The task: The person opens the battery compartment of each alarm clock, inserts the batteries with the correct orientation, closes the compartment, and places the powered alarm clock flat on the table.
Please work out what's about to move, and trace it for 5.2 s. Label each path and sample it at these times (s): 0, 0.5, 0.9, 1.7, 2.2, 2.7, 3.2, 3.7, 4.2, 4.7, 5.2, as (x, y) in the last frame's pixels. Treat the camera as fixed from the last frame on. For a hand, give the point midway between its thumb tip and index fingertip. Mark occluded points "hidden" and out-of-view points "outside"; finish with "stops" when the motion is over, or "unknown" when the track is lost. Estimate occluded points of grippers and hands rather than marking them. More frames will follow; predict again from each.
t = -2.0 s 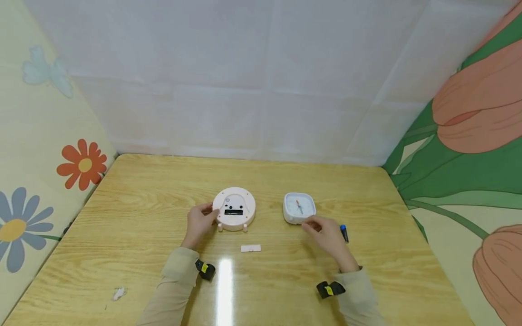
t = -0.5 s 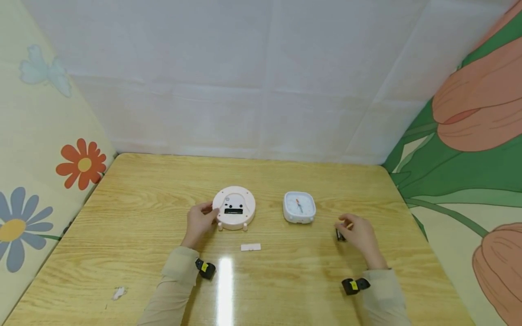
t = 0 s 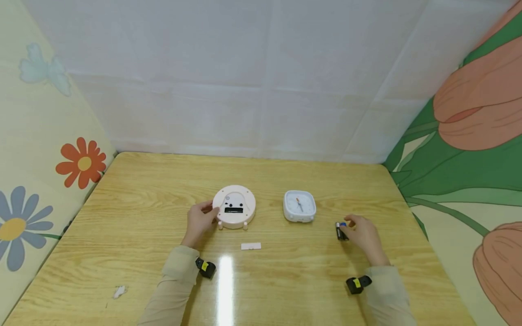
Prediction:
blue and black battery: (344, 230) (344, 230) (344, 230) (344, 229) (345, 227) (347, 226) (346, 221) (338, 218) (327, 216) (318, 215) (307, 216)
right hand: (348, 225) (349, 227) (350, 229) (349, 228) (352, 231) (351, 233) (348, 226) (341, 221) (330, 218) (319, 219) (310, 223)

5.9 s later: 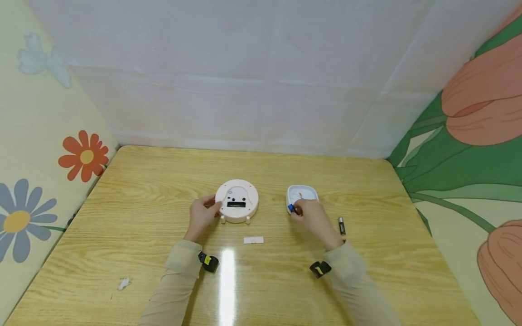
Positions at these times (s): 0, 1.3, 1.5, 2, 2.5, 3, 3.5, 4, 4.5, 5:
blue and black battery: (294, 209) (267, 208) (263, 207) (256, 206) (251, 204) (249, 205) (249, 206) (246, 205) stops
right hand: (298, 216) (268, 214) (264, 213) (256, 211) (254, 210) (250, 209) (253, 209) (250, 206) stops

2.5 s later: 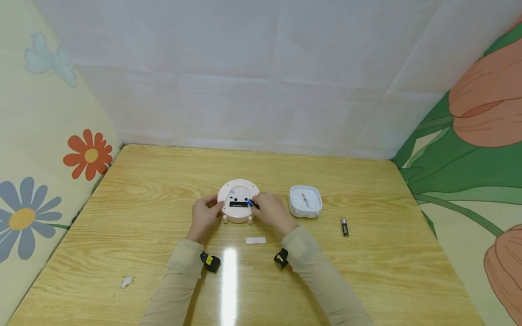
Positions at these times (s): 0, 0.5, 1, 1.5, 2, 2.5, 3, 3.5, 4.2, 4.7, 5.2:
blue and black battery: (254, 205) (251, 205) (251, 206) (248, 205) (247, 205) (246, 205) (244, 204) (242, 204) (238, 205) stops
right hand: (257, 211) (252, 209) (255, 209) (252, 206) (251, 206) (251, 205) (249, 205) (247, 204) (245, 206) stops

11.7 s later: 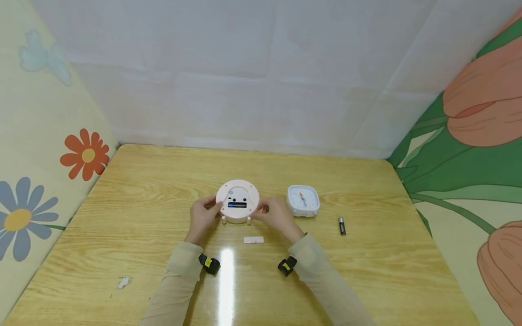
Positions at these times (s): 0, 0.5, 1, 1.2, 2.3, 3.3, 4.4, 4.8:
pale pink battery cover: (254, 240) (254, 240) (254, 240) (254, 240) (250, 239) (249, 240) (245, 226) (245, 218)
right hand: (254, 215) (257, 224) (257, 232) (256, 236) (256, 244) (255, 244) (251, 230) (251, 224)

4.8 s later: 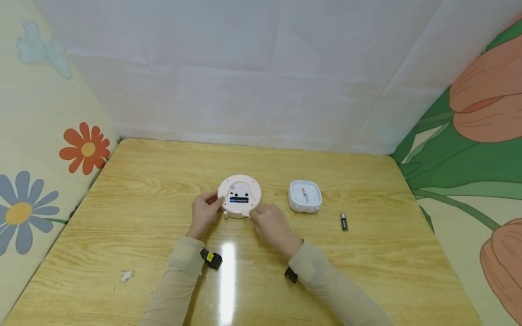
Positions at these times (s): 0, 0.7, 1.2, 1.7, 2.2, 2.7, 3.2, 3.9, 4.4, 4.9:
pale pink battery cover: (246, 213) (241, 207) (236, 202) stops
right hand: (252, 219) (247, 211) (246, 206) (244, 204) (243, 204) (243, 204) stops

